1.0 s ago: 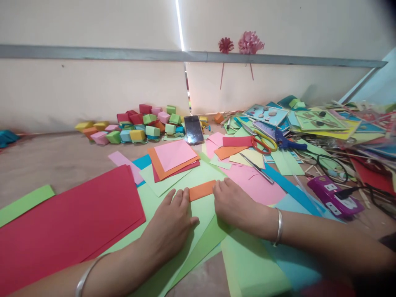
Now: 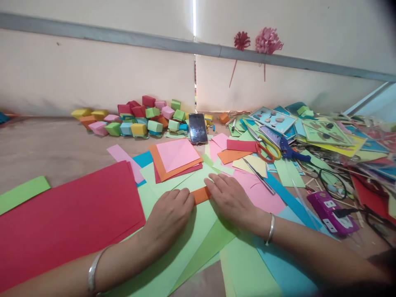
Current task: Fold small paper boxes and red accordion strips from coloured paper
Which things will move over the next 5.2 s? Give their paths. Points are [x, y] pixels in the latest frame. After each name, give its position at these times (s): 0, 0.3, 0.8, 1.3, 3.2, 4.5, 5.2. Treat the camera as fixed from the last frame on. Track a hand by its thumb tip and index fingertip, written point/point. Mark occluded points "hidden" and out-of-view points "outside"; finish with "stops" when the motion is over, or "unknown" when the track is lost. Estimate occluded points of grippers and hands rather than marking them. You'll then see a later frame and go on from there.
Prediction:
orange folded paper: [200, 196] [204, 196] [204, 202] [200, 200] [199, 204] [199, 188] [199, 186]
left hand: [185, 200]/[186, 206] [193, 203]/[195, 200] [195, 207]/[190, 209] [175, 192]/[184, 194] unknown
right hand: [216, 188]/[208, 184] [212, 191]/[213, 198] [222, 208]/[217, 211] [214, 216]/[212, 219] [233, 202]/[219, 187] [216, 192]/[221, 188] [218, 206]/[215, 208]

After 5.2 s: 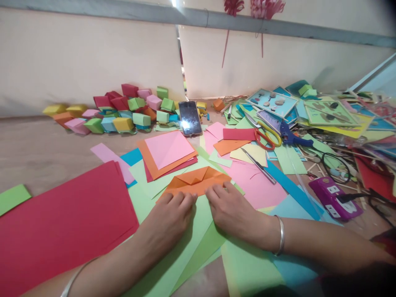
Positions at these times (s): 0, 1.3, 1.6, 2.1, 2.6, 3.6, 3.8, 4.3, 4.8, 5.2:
orange folded paper: [196, 181] [195, 203] [184, 237] [174, 238] [191, 204] [190, 194] [190, 193] [189, 194] [186, 196] [197, 191]
left hand: [179, 209]/[190, 202] [159, 214]/[182, 201] [163, 210]/[174, 215] [178, 193]/[183, 201] [172, 224]/[185, 229] [178, 206]/[173, 207] [177, 206]/[171, 206] [164, 216]/[159, 220] [146, 220]/[150, 226] [178, 204]/[179, 201]
right hand: [216, 201]/[214, 203] [213, 202]/[210, 207] [207, 213]/[210, 218] [200, 214]/[201, 217] [206, 199]/[212, 206] [205, 192]/[211, 193] [207, 204]/[210, 209] [226, 204]/[227, 216] [234, 204]/[233, 215] [226, 193]/[223, 202]

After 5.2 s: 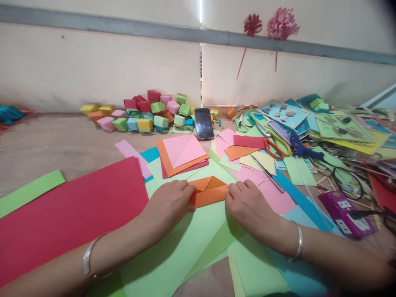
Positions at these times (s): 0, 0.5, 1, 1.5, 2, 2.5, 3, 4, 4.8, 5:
orange folded paper: [207, 191] [205, 191] [208, 165] [194, 183] [199, 196] [194, 192] [194, 178] [195, 191] [198, 188] [200, 187]
left hand: [189, 202]/[190, 200] [202, 202]/[201, 209] [202, 193]/[187, 197] [206, 196]/[210, 188] [200, 201]/[211, 189] [190, 197]/[206, 183] [187, 170]/[195, 164] [193, 175]/[195, 167] [191, 174]/[185, 170] [194, 178]/[193, 172]
right hand: [235, 196]/[232, 204] [213, 203]/[211, 204] [226, 186]/[219, 182] [208, 206]/[202, 207] [278, 82]/[285, 97] [216, 141]/[220, 134] [201, 171]/[200, 167] [201, 173]/[195, 174] [205, 167]/[198, 166] [205, 169]/[197, 168]

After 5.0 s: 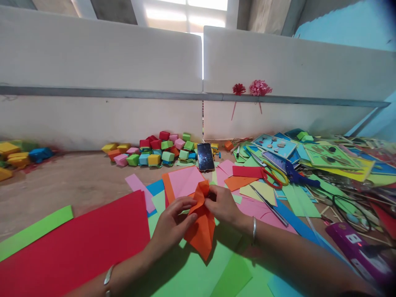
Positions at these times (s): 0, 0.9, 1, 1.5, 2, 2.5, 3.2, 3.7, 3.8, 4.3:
orange folded paper: [202, 221] [202, 228] [203, 229] [198, 234] [196, 244] [197, 244] [194, 243] [195, 245] [196, 245] [190, 255]
left hand: [196, 211]/[195, 205] [195, 205]/[195, 207] [195, 206]/[201, 203] [194, 203]/[201, 204] [191, 214]/[194, 214] [190, 218]/[193, 218] [185, 219]/[190, 221] [188, 219]/[190, 227] [192, 222]/[193, 228] [195, 207]/[210, 221]
right hand: [206, 201]/[199, 200] [201, 207]/[191, 207] [201, 207]/[190, 207] [200, 202]/[193, 203] [201, 213]/[200, 214] [210, 214]/[205, 214] [199, 215]/[204, 215] [203, 211]/[206, 222] [203, 212]/[205, 222] [200, 214]/[202, 220]

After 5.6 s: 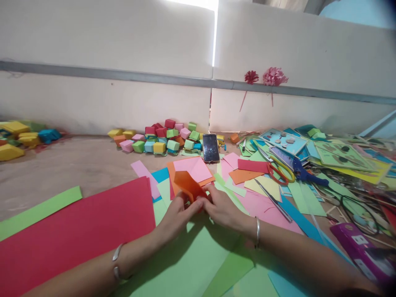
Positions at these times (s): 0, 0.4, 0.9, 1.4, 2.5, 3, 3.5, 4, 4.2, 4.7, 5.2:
orange folded paper: [191, 188] [196, 190] [196, 193] [195, 195] [205, 192] [202, 196] [204, 200] [203, 204] [204, 206] [207, 207] [202, 209]
left hand: [204, 197]/[202, 192] [193, 198]/[194, 184] [194, 195]/[194, 189] [197, 195]/[197, 189] [199, 200]/[198, 198] [198, 191]/[196, 187] [198, 195]/[200, 188] [192, 185]/[209, 195] [190, 186]/[214, 201] [194, 194]/[221, 205] [197, 211]/[204, 209]
right hand: [202, 198]/[201, 193] [207, 196]/[206, 196] [206, 198]/[202, 197] [202, 197]/[197, 197] [210, 192]/[205, 187] [204, 193]/[199, 189] [204, 195]/[198, 193] [210, 198]/[199, 196] [207, 200]/[199, 199] [209, 204]/[201, 192] [200, 209]/[192, 187]

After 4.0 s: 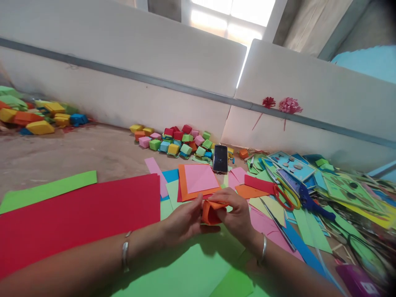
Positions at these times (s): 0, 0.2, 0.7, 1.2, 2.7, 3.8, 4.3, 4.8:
orange folded paper: [212, 212] [213, 214] [216, 216] [209, 217] [199, 213] [196, 215] [202, 212] [204, 202]
left hand: [204, 191]/[218, 204] [202, 191]/[223, 211] [207, 199]/[229, 217] [205, 218]/[212, 217] [197, 213]/[203, 206] [197, 210]/[203, 210] [206, 214]/[207, 210] [203, 204]/[204, 200]
right hand: [219, 207]/[210, 203] [216, 209]/[209, 205] [218, 213]/[211, 199] [206, 217]/[203, 192] [214, 210]/[210, 214] [208, 210]/[205, 211] [214, 212]/[212, 214] [218, 205]/[215, 205]

